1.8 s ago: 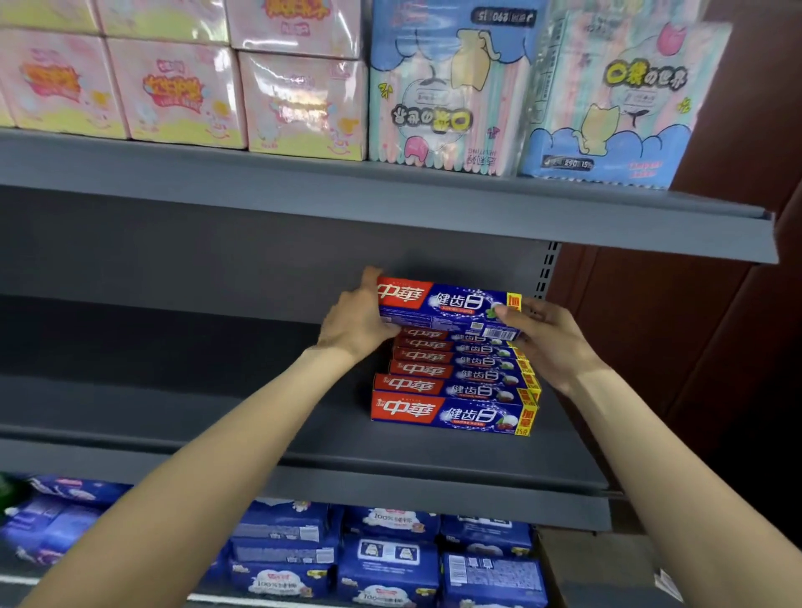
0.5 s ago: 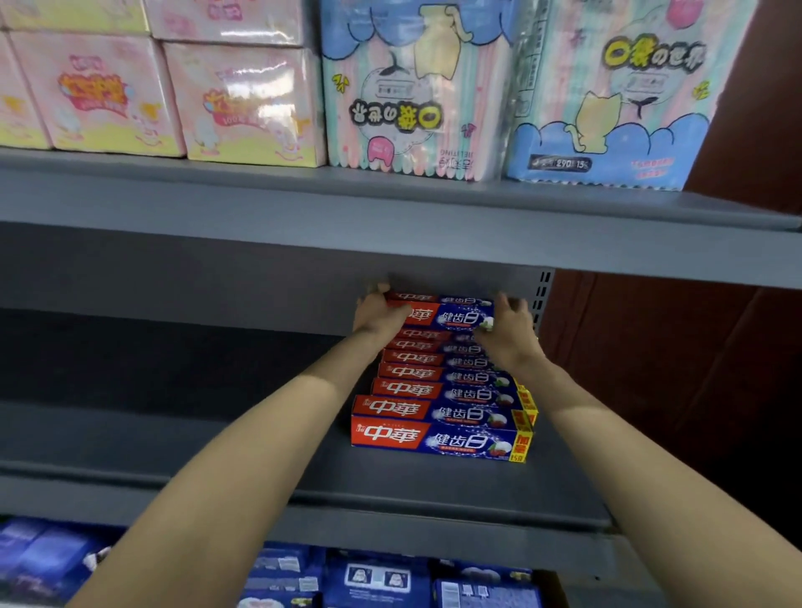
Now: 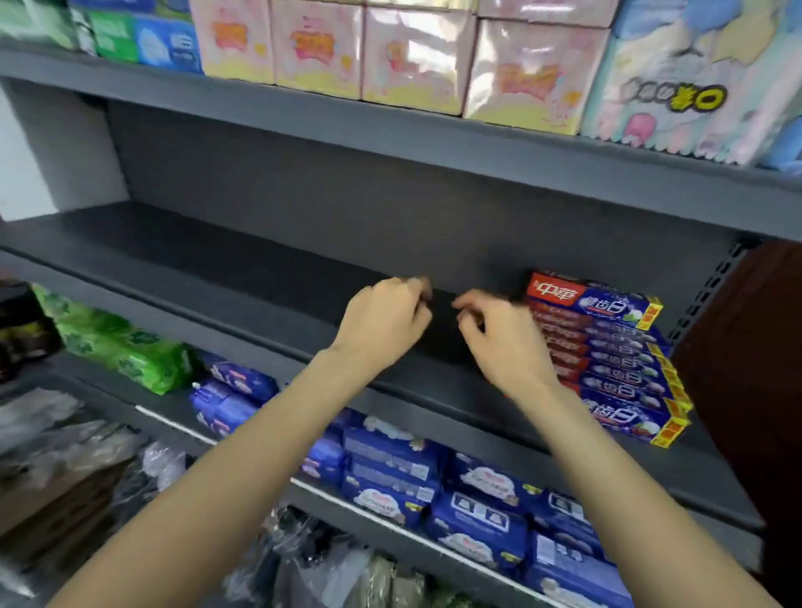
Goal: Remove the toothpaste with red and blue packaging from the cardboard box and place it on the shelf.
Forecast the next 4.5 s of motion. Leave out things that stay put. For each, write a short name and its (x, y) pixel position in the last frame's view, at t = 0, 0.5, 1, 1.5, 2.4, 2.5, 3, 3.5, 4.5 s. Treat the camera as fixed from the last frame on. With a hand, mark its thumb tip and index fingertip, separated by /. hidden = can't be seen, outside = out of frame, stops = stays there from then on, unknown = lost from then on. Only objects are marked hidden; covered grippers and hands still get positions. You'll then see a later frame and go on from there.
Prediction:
red and blue toothpaste box: hidden outside outside outside outside outside outside outside (427, 253)
red and blue toothpaste box: hidden outside outside outside outside outside outside outside (567, 313)
left hand: (422, 299)/(424, 291) outside outside outside outside outside outside outside (442, 281)/(443, 238)
right hand: (463, 311)/(450, 302) outside outside outside outside outside outside outside (551, 316)/(562, 284)

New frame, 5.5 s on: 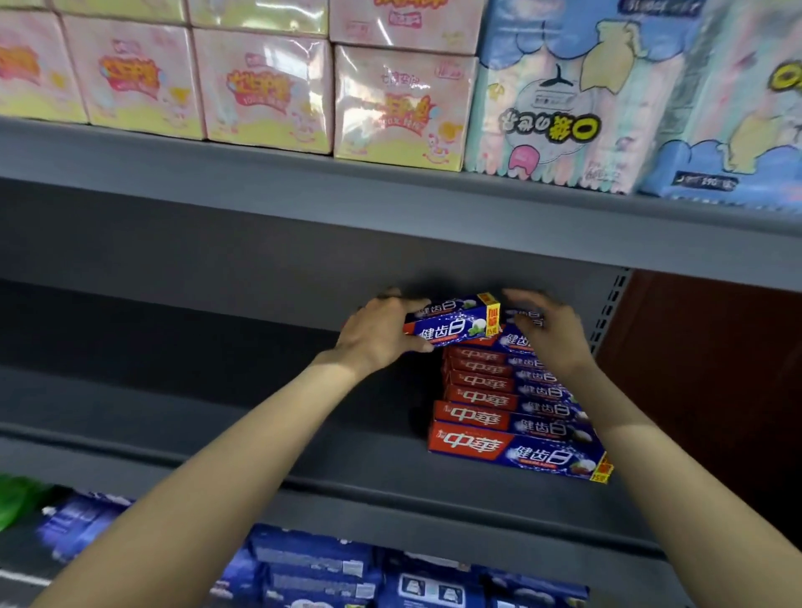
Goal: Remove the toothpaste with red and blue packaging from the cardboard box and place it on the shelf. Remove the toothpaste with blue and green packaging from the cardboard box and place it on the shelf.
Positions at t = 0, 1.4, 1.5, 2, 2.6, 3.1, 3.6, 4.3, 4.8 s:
red and blue toothpaste box: (439, 322) (499, 344) (498, 344) (518, 348) stops
red and blue toothpaste box: (511, 336) (503, 321) stops
left hand: (433, 345)/(428, 291) (468, 335)/(457, 318) (460, 334)/(454, 311) (263, 384)/(267, 371) outside outside outside outside outside
right hand: (516, 313)/(505, 288) (547, 352)/(547, 321) (535, 348)/(533, 309) (335, 374)/(326, 356) outside outside outside outside outside

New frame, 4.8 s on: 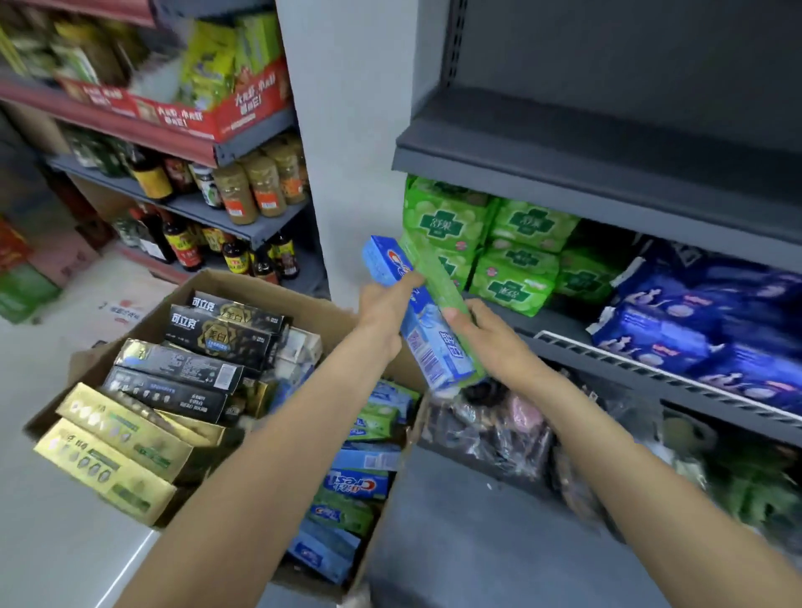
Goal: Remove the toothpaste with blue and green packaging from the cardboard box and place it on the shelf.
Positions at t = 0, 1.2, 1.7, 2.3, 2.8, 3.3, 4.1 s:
blue Crest toothpaste box: (416, 313) outside outside outside outside outside outside
green and blue Crest toothpaste box: (444, 305) outside outside outside outside stops
left hand: (423, 281)/(414, 284) outside outside outside outside outside outside
right hand: (434, 308)/(443, 314) outside outside outside outside outside outside

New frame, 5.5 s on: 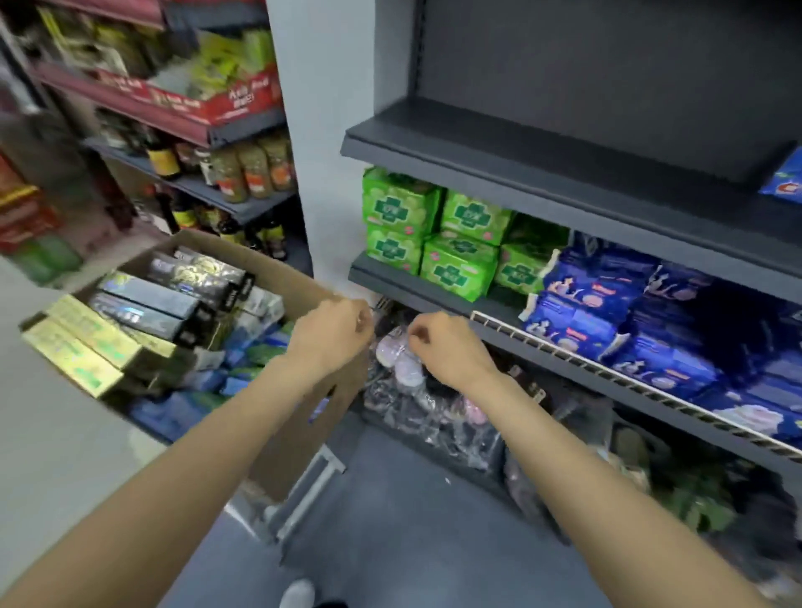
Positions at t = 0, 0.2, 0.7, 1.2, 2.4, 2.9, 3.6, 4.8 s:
blue Crest toothpaste box: hidden (326, 358) (326, 358) (325, 371) (554, 215) (709, 228) (741, 186) (758, 162)
green and blue Crest toothpaste box: hidden (307, 374) (307, 374) (306, 376) (522, 265) (772, 255) outside outside
left hand: (365, 319)/(358, 330) (280, 327)/(283, 334) (254, 358)/(287, 342) (267, 364)/(291, 336) (554, 273)/(532, 235) (782, 194)/(748, 205) outside/(790, 153) outside/(793, 146)
right hand: (414, 332)/(408, 343) (329, 340)/(322, 346) (294, 362)/(314, 346) (290, 384)/(321, 353) (533, 200)/(521, 222) outside/(784, 194) outside outside

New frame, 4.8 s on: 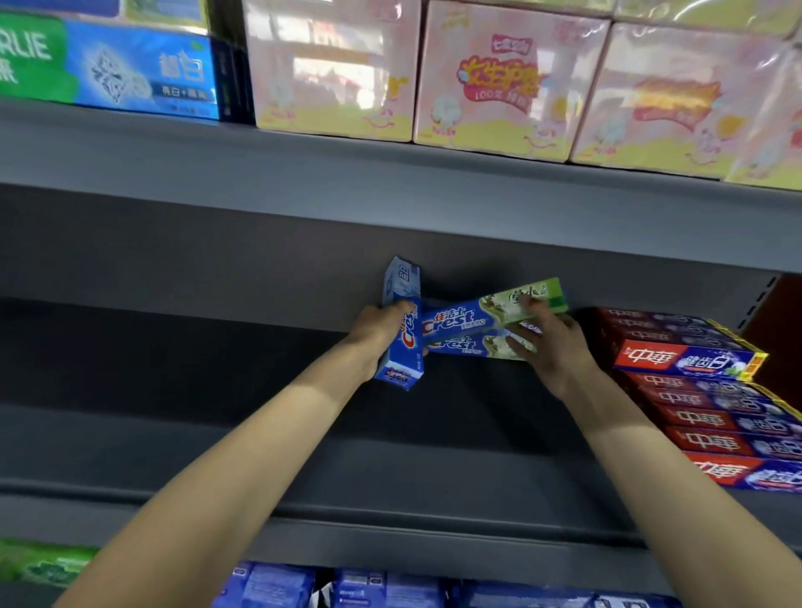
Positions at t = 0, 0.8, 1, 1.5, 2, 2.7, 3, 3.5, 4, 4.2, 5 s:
blue Crest toothpaste box: (402, 323) (406, 322) (421, 323) (458, 324) (471, 315) (474, 329) stops
green and blue Crest toothpaste box: (491, 312) (474, 352) stops
left hand: (417, 304)/(407, 315) (421, 309)/(400, 304) (435, 316)/(421, 305) (456, 325)/(441, 311) (422, 322)/(403, 305) (424, 333)/(412, 316) (405, 326)/(402, 309) (153, 468)/(155, 480) outside outside outside
right hand: (518, 298)/(523, 299) (516, 359)/(518, 328) (522, 355)/(516, 336) (515, 281)/(517, 294) (536, 298)/(531, 312) (526, 331)/(533, 311) (472, 332)/(469, 315) (220, 469)/(207, 464) outside outside outside

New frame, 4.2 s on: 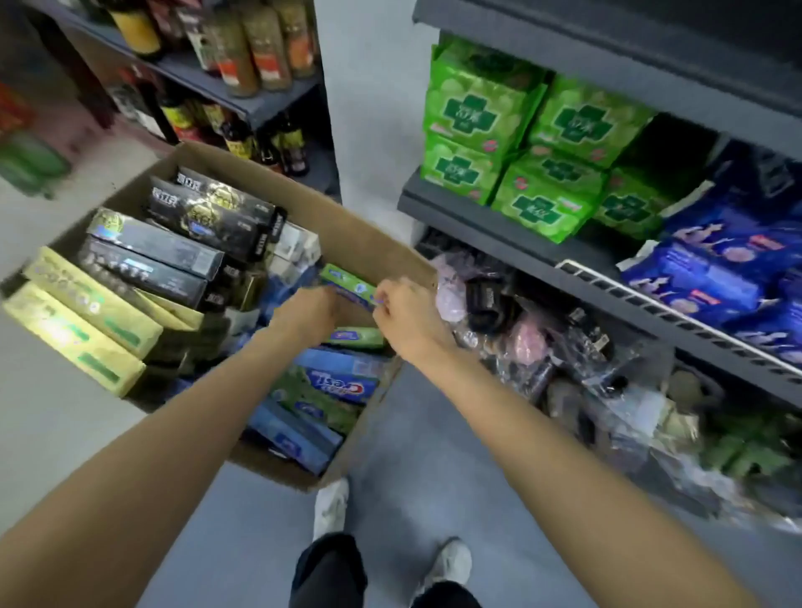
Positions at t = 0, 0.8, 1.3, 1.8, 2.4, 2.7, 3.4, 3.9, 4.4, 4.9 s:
blue Crest toothpaste box: (338, 364) (326, 359) (344, 232) (590, 191) outside outside outside outside outside outside
green and blue Crest toothpaste box: (351, 336) (327, 335) (362, 217) (662, 149) outside outside outside outside outside outside
left hand: (327, 304)/(324, 312) (295, 362)/(312, 323) (306, 211)/(270, 148) (617, 181)/(621, 169) outside outside outside outside outside outside
right hand: (383, 304)/(377, 302) (343, 380)/(350, 325) (332, 279)/(382, 249) (581, 229)/(630, 200) outside outside outside outside outside outside

